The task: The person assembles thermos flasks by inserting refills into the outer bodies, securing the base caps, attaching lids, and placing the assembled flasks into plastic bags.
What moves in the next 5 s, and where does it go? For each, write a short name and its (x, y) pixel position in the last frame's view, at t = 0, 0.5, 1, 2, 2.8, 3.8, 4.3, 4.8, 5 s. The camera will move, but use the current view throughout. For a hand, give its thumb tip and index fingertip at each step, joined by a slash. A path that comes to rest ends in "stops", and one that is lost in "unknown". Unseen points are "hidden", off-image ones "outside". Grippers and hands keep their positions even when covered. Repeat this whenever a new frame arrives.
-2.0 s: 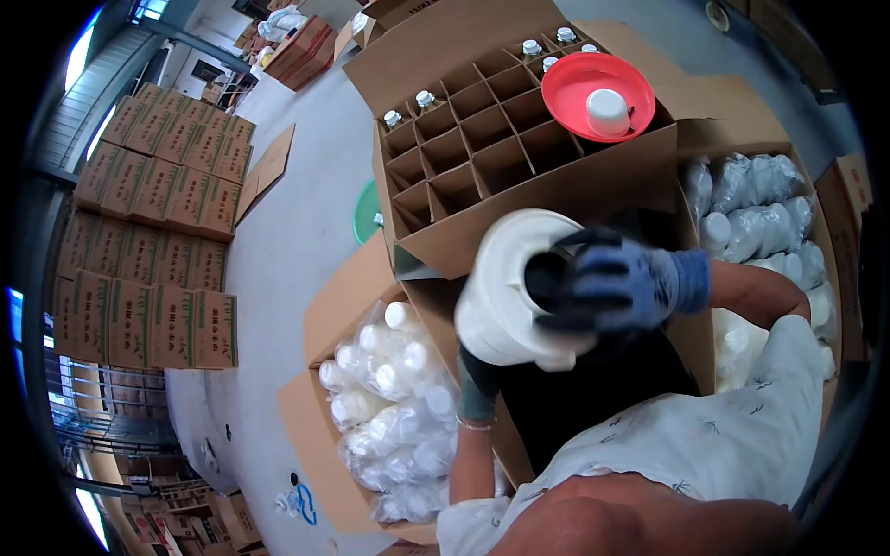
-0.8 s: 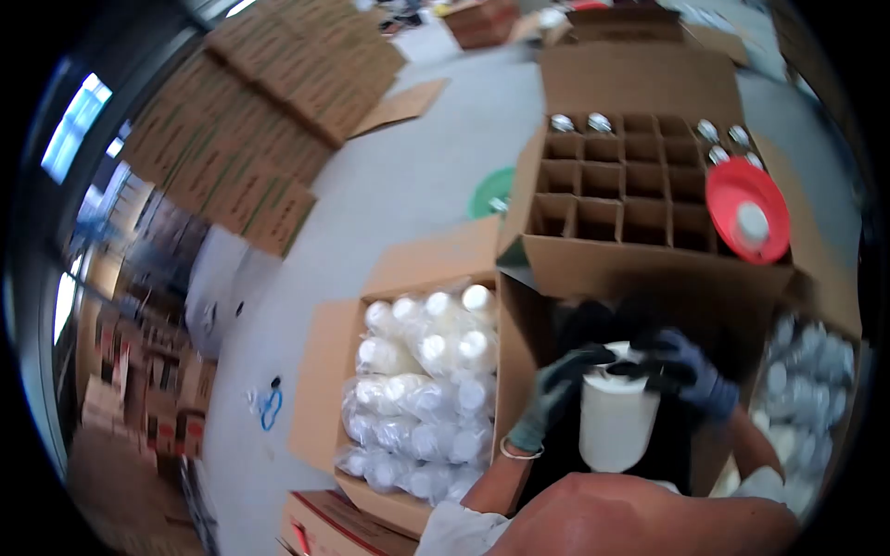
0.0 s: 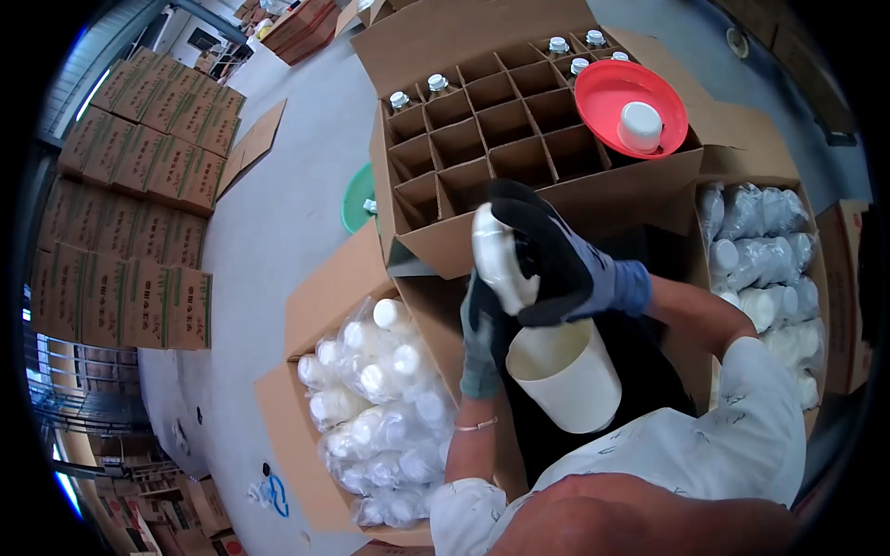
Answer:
white thermos body with handle: (567, 375) (567, 375) (567, 375) (567, 375) (546, 420) (512, 328) (502, 300) (524, 336) (577, 379)
white base cap with black center: (501, 259) (465, 183) (525, 133) (532, 137) stops
silver glass thermos refill: (438, 88) (438, 88) (438, 88) (457, 117) (476, 409) (519, 281) (503, 235) (553, 319) (570, 352)
left hand: (525, 296)/(492, 251) (460, 205)/(474, 182) (540, 214)/(520, 176) (478, 216)/(420, 193) (464, 428)/(475, 398) (510, 334)/(492, 311) (513, 321)/(501, 302) (459, 332)/(464, 308) (566, 350)/(550, 345)
right hand: (524, 315)/(497, 214) (499, 202)/(468, 168) (510, 127)/(508, 101) (507, 71)/(493, 67) (629, 430)/(615, 375) (564, 357)/(524, 258) (499, 276)/(478, 209) (616, 384)/(602, 323) (603, 321)/(595, 294)

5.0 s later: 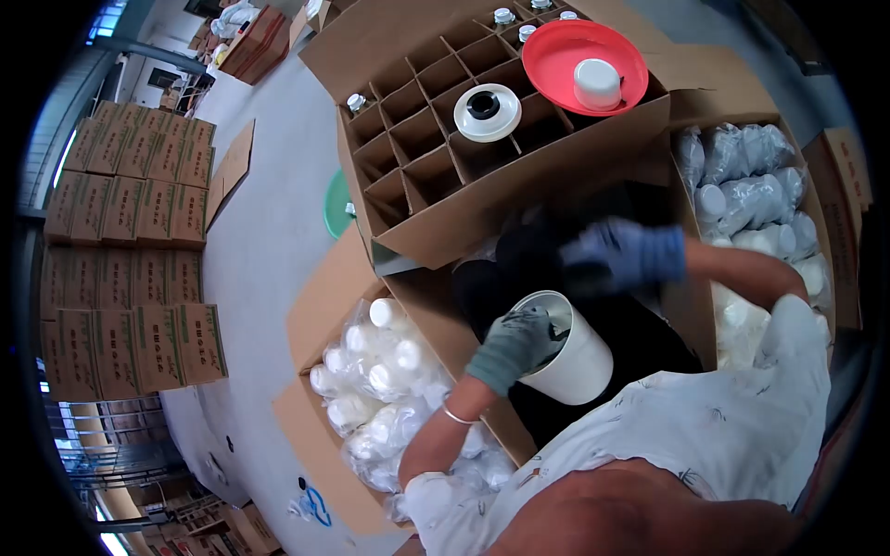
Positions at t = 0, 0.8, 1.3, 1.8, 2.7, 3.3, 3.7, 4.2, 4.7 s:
white thermos body with handle: (567, 353) (565, 351) (565, 351) (572, 357) (590, 373) (611, 296) (606, 283) (562, 289) (550, 296)
white base cap with black center: (487, 113) (455, 219) (424, 245) (528, 317) (610, 339) (660, 265) (655, 243) (610, 231) (585, 242)
left hand: (552, 326)/(535, 322) (487, 261)/(455, 220) (433, 306)/(440, 253) (540, 360)/(530, 321) (557, 342)/(554, 323) (588, 365)/(613, 330) (590, 325)/(595, 294) (518, 297)/(520, 272) (493, 301)/(494, 281)
right hand: (582, 292)/(570, 266) (470, 202)/(447, 215) (472, 274)/(443, 238) (522, 274)/(514, 267) (640, 373)/(638, 323) (631, 243)/(613, 259) (623, 211)/(583, 229) (614, 226)/(575, 198) (598, 244)/(561, 219)

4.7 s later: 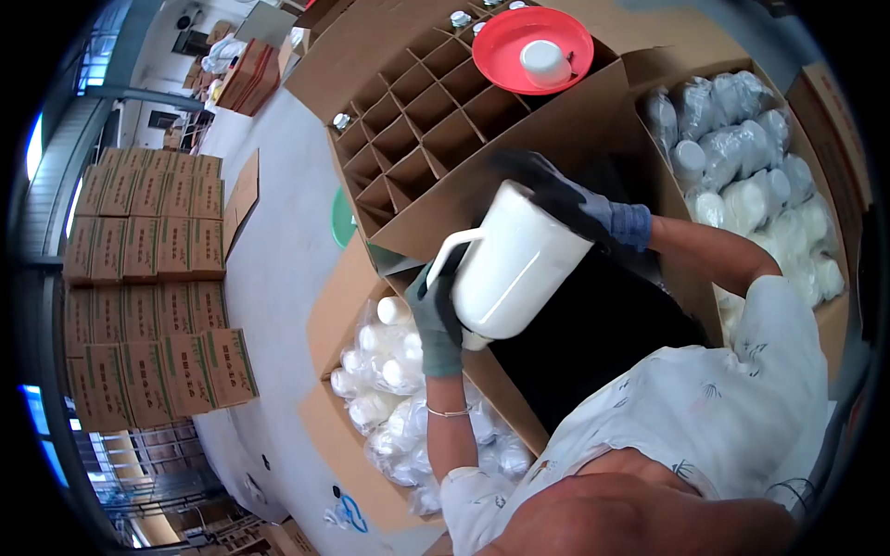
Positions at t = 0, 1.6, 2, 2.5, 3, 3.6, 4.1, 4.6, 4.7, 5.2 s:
white thermos body with handle: (515, 264) (404, 220) (552, 316) (550, 329) (562, 336) (562, 336) (562, 336) (562, 336) (562, 346) (352, 416)
white base cap with black center: (548, 211) (327, 229) hidden hidden hidden hidden hidden hidden hidden hidden
white cup-shaped thermos lid: (544, 63) (499, 227) (497, 265) (498, 286) (509, 282) (509, 282) (509, 282) (509, 282) (507, 290) (342, 469)
clear plastic bag: (370, 409) (370, 409) (370, 409) (366, 408) (331, 347) (370, 197) (468, 243) (538, 318) (536, 318) (349, 431)
left hand: (454, 271)/(455, 254) (436, 279)/(424, 264) (483, 318)/(454, 293) (380, 405)/(375, 412) (375, 327)/(361, 312) (384, 244)/(369, 232) (466, 332)/(455, 309) (496, 398)/(503, 377) (501, 374)/(500, 352) (387, 441)/(384, 440)
right hand: (532, 202)/(500, 188) (488, 256)/(465, 220) (471, 277)/(460, 271) (435, 304)/(442, 296) (363, 291)/(349, 278) (376, 163)/(357, 148) (559, 232)/(543, 200) (650, 339)/(634, 329) (625, 300)/(608, 280) (487, 342)/(449, 328)

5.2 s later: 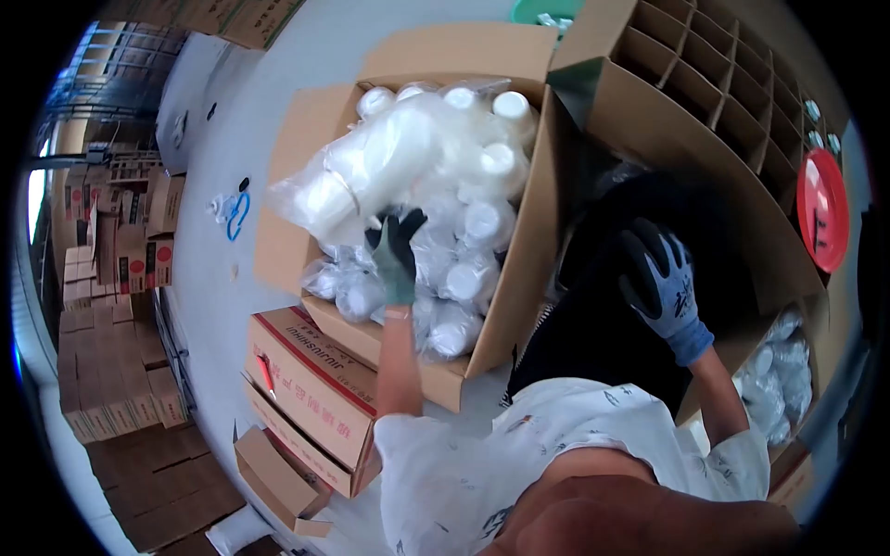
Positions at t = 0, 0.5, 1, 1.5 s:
white thermos body with handle: (387, 156) (403, 152) (406, 164) (406, 164)
white cup-shaped thermos lid: (313, 203) (393, 144) (399, 157) (399, 157)
clear plastic bag: (364, 167) (401, 147) (404, 162) (404, 162)
white thermos flask with lid: (369, 152) (369, 152) (369, 152) (344, 116)
left hand: (391, 216)/(388, 213) (415, 166)/(412, 171) (368, 166)/(358, 169) (342, 153)/(330, 144)
right hand: (628, 282)/(630, 234) (605, 203)/(604, 167) (582, 199)/(581, 171) (590, 203)/(594, 157)

